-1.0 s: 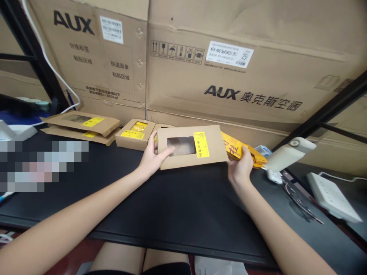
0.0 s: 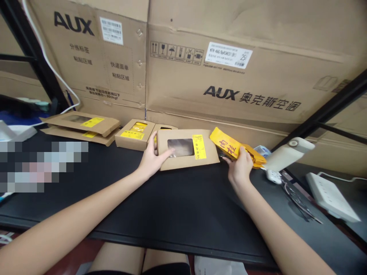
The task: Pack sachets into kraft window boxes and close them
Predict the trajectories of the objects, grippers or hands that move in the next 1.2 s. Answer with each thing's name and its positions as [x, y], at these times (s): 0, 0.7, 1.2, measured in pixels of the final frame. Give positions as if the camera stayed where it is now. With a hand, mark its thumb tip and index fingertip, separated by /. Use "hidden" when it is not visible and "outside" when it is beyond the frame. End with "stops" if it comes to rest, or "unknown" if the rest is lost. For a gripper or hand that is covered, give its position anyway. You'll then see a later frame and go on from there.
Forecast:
right hand: [241, 145]/[238, 149] [229, 148]/[224, 144] [216, 152]/[212, 148]

